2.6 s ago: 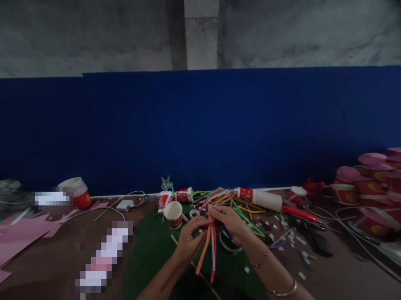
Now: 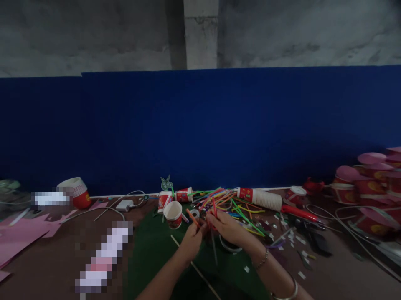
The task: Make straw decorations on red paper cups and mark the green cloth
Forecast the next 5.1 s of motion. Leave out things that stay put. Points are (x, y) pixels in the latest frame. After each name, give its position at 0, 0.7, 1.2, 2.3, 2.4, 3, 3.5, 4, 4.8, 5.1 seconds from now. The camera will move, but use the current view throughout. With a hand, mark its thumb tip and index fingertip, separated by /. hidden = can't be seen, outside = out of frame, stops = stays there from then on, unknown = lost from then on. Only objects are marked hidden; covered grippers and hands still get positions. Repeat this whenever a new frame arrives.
red paper cup: (174, 215) (174, 215) (174, 215) (174, 215) (174, 215) (174, 215) (174, 215) (172, 216) (180, 222) (181, 223)
bunch of orange and pink straws: (207, 222) (209, 221) (209, 219) (208, 220) (208, 220) (210, 221) (213, 218) (219, 203) (196, 213) (194, 218)
left hand: (209, 222)/(208, 227) (205, 222)/(207, 227) (205, 218)/(212, 222) (211, 228)/(212, 244) (212, 228)/(212, 240) (215, 232)/(216, 239) (210, 226)/(213, 234) (180, 219)/(161, 211) (187, 224)/(173, 211) (190, 227)/(177, 212)
right hand: (207, 213)/(211, 223) (202, 215)/(205, 225) (205, 214)/(205, 216) (200, 218)/(199, 228) (200, 217)/(199, 228) (204, 226)/(206, 227) (208, 220)/(209, 222) (212, 201)/(211, 204) (190, 215)/(188, 216) (187, 219)/(186, 221)

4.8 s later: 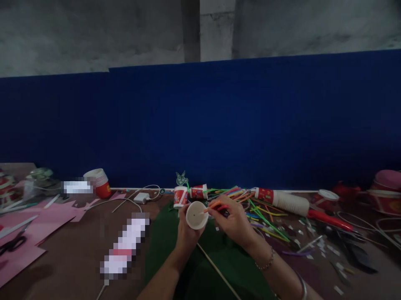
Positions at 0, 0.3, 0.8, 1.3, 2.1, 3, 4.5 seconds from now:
red paper cup: (197, 216) (198, 217) (198, 217) (201, 220) (204, 221) (208, 231) (205, 230)
bunch of orange and pink straws: (216, 208) (214, 213) (214, 212) (212, 221) (206, 216) hidden hidden
left hand: (204, 219)/(189, 205) (206, 222)/(194, 206) (206, 223)/(193, 207) (211, 232)/(200, 210) (213, 234)/(204, 211) (219, 245)/(213, 218) (218, 242)/(212, 221)
right hand: (210, 209)/(208, 210) (207, 213)/(205, 215) (208, 214)/(207, 215) (203, 219)/(201, 221) (212, 206)/(207, 204) (213, 234)/(213, 237) (209, 221)/(205, 225)

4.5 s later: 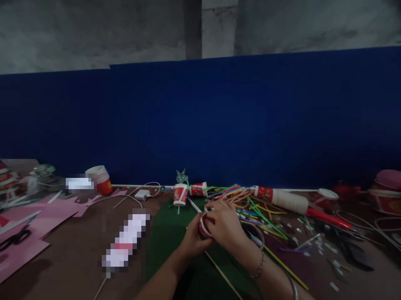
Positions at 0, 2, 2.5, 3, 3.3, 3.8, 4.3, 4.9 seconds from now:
red paper cup: (204, 227) hidden (201, 216) (203, 217) (205, 217) (206, 222) stops
bunch of orange and pink straws: hidden (200, 221) (204, 224) (205, 221) (208, 222) (212, 231) (213, 233) (215, 237)
right hand: (208, 218)/(204, 222) (206, 224)/(198, 225) (206, 219)/(205, 219) (214, 199)/(213, 200) (208, 202)/(209, 212) (215, 215)/(214, 224) (215, 213)/(214, 219) (215, 217)/(214, 218)

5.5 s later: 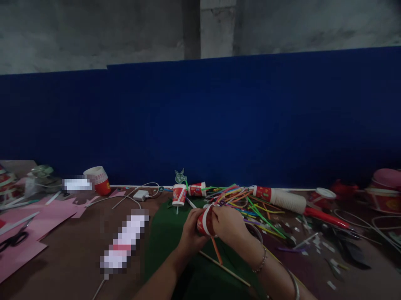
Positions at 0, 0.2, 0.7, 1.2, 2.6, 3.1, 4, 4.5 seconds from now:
bunch of orange and pink straws: (212, 237) (213, 238) (217, 237) (218, 238) hidden (219, 241) (210, 237) (196, 219)
right hand: (215, 213)/(214, 218) (216, 212)/(214, 217) (214, 214)/(213, 217) (214, 216)/(214, 221) (212, 214)/(211, 218) (214, 214)/(212, 219) (208, 223)/(202, 220) (205, 212)/(206, 213)

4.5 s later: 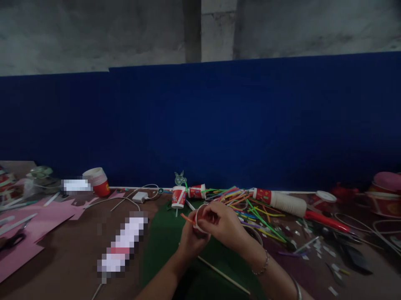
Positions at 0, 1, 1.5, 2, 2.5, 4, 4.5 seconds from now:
red paper cup: (200, 226) (200, 219) (203, 223) (204, 222) (205, 222) stops
bunch of orange and pink straws: (195, 222) (200, 214) (201, 217) (187, 228) (201, 220) (206, 214) (205, 214)
right hand: (204, 215)/(206, 216) (221, 193)/(224, 181) (210, 213)/(206, 210) (197, 229)/(192, 229) (211, 211)/(204, 198) (212, 207)/(207, 198) (213, 205)/(209, 205)

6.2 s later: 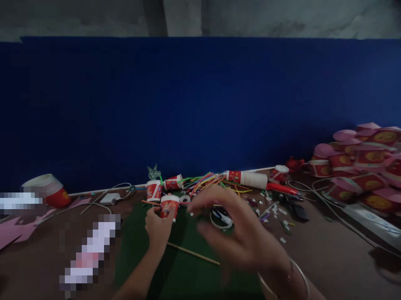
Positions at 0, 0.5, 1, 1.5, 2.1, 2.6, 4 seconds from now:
red paper cup: (169, 207) (160, 216) stops
bunch of orange and pink straws: (160, 203) (152, 210) stops
dark green cloth piece: (191, 247) (191, 247) (191, 247) (202, 245) (193, 195) (204, 233) (194, 264)
small tape roll: (185, 199) (185, 199) (185, 199) (185, 199) (185, 199) (185, 199) (197, 210)
scissors with black and white handles: (221, 217) (221, 217) (224, 208) (230, 206) (228, 212) stops
left hand: (170, 208)/(160, 209) (207, 248)/(210, 230) (214, 248)/(208, 218) (199, 209)/(202, 203) (165, 195)/(162, 190) (168, 233)/(167, 228) unknown

